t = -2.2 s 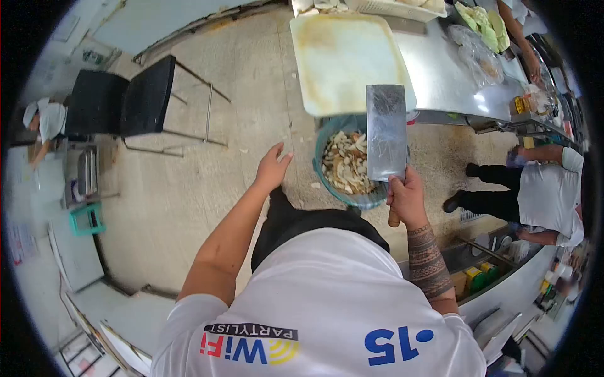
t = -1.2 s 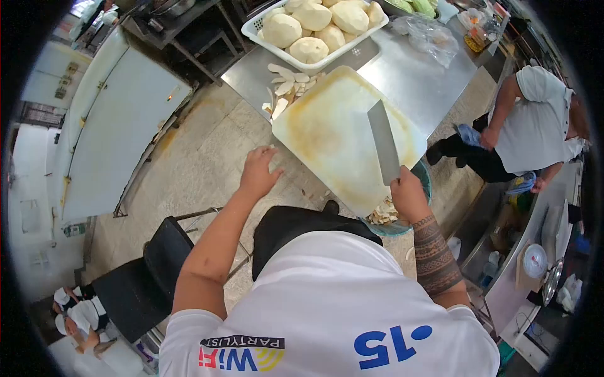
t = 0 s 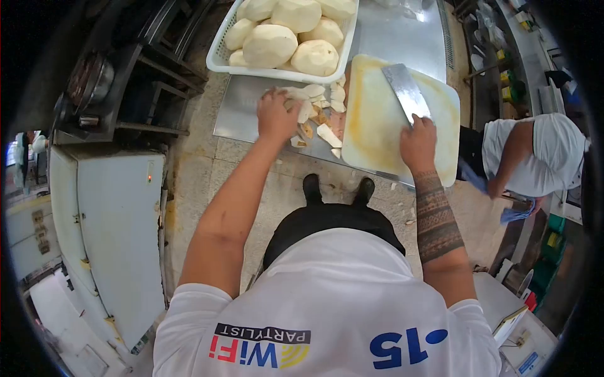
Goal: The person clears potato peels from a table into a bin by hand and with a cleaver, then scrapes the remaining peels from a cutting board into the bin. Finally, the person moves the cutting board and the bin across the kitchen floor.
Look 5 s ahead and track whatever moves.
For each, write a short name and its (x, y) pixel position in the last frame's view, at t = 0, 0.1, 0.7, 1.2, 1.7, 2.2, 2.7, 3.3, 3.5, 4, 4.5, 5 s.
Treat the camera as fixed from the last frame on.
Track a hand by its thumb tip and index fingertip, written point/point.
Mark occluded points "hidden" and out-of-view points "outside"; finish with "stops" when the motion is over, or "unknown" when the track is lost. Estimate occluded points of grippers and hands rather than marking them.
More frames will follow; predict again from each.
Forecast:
cleaver with wooden handle: (410, 99) (412, 116) stops
handful of potato peels: (318, 113) (316, 113) (297, 120) (292, 120) (279, 135) (286, 166) (504, 197) hidden hidden hidden hidden hidden
oval potato peel piece: hidden hidden hidden hidden hidden hidden (303, 151) (303, 151) (303, 151) (294, 139) hidden hidden
left hand: (300, 103)/(284, 91) (296, 94)/(279, 81) (289, 121)/(285, 102) (280, 122)/(282, 110) (267, 141)/(290, 140) (282, 154)/(299, 150) (505, 180)/(512, 189) (367, 123)/(361, 118) (292, 140)/(283, 136) (302, 141)/(292, 130) (321, 139)/(316, 132) (487, 148)/(475, 133)
right hand: (407, 127)/(413, 115) (379, 107)/(388, 92) (302, 119)/(320, 100) (291, 122)/(308, 98) (281, 141)/(280, 116) (298, 178)/(296, 162) (503, 209)/(513, 196) (468, 180)/(475, 170) (462, 183)/(467, 172) (451, 131)/(454, 126) (457, 127)/(457, 120) (494, 168)/(498, 163)

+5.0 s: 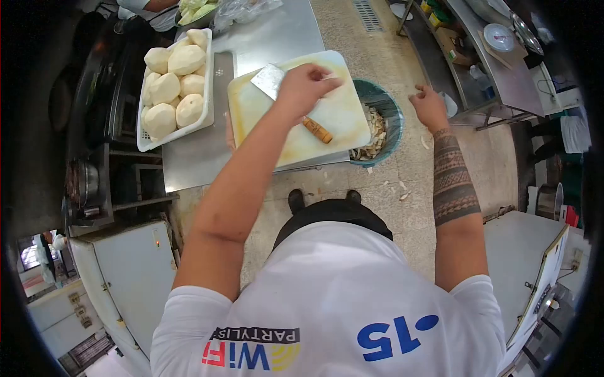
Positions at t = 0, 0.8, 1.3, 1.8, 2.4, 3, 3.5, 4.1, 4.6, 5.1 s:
stained white cutting board: (299, 110) (288, 116) (283, 120) stops
left hand: (339, 82)/(329, 78) (255, 153)/(245, 134) (241, 161)/(234, 140) (243, 158)/(232, 141) (246, 153)/(231, 139) (241, 153)/(228, 139) (242, 154)/(229, 139) (248, 156)/(231, 142) stops
right hand: (411, 95)/(418, 86) (354, 125)/(356, 123) (343, 145)/(345, 138) (402, 213)/(400, 208) (434, 208)/(433, 203) (443, 240)/(444, 236) (443, 223)/(444, 217) (421, 234)/(424, 228) (366, 240)/(369, 235) (379, 273)/(384, 269)

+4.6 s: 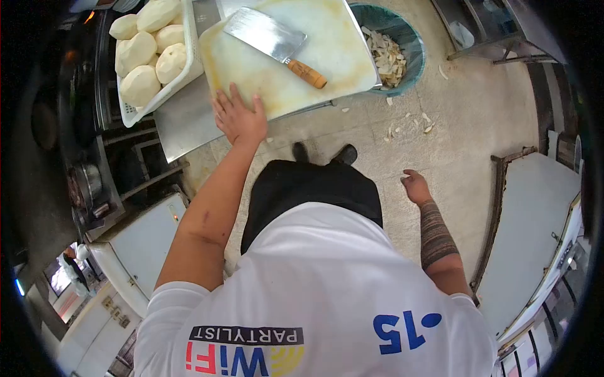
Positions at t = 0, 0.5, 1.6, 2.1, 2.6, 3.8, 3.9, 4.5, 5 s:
left hand: (256, 97)/(230, 86) (253, 96)/(228, 82) (283, 88)/(279, 68) (386, 15)/(392, 0) (444, 51)/(445, 38) (425, 65)/(421, 54) (406, 54)/(399, 43) (406, 56)/(399, 45) (425, 60)/(417, 51)
right hand: (402, 178)/(405, 172) (418, 215)/(421, 209) (440, 178)/(443, 172) (459, 184)/(462, 181) (464, 194)/(465, 192) (510, 151)/(509, 146) (510, 145)/(509, 140) (497, 140)/(496, 137) (516, 98)/(513, 94)

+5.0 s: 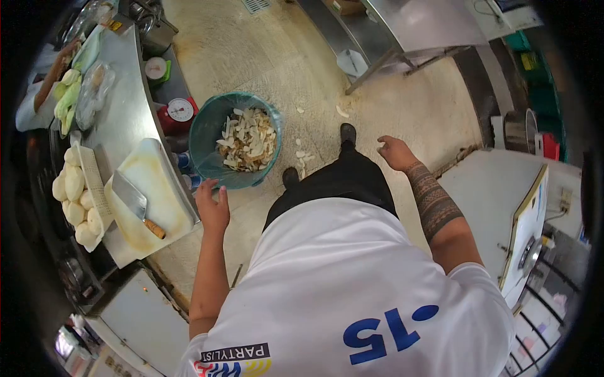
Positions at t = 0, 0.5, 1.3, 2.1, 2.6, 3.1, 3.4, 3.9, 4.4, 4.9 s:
left hand: (223, 188)/(216, 182) (292, 134)/(281, 129) (313, 261)/(307, 263) (298, 247)/(290, 247) (291, 236)/(282, 237) (325, 241)/(325, 244) (309, 208)/(312, 211) (281, 196)/(285, 200) (352, 228)/(352, 230) (330, 230)/(328, 232)
right hand: (380, 149)/(380, 141) (381, 90)/(376, 85) (360, 105)/(351, 99) (361, 101)/(353, 95) (358, 104)/(349, 98) (304, 82)/(292, 78) (243, 55)/(235, 56) (228, 37)/(225, 38) (315, 69)/(307, 68) (328, 77)/(319, 75)

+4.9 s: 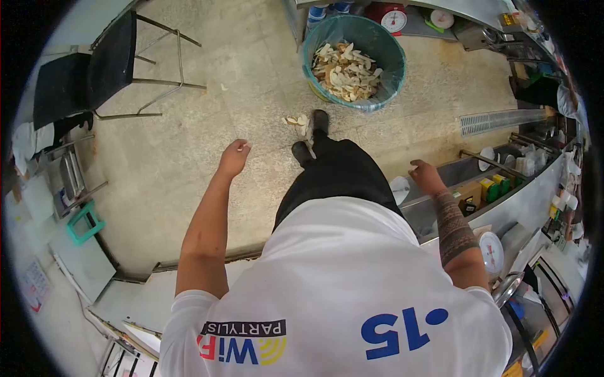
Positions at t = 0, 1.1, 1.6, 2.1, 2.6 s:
left hand: (250, 146)/(244, 143) (169, 73)/(168, 77) (172, 100)/(172, 100) (181, 118)/(180, 118) (167, 130)/(166, 130)
right hand: (411, 172)/(413, 164) (325, 170)/(335, 166) (310, 144)/(319, 139) (319, 214)/(327, 211) (329, 150)/(340, 145)

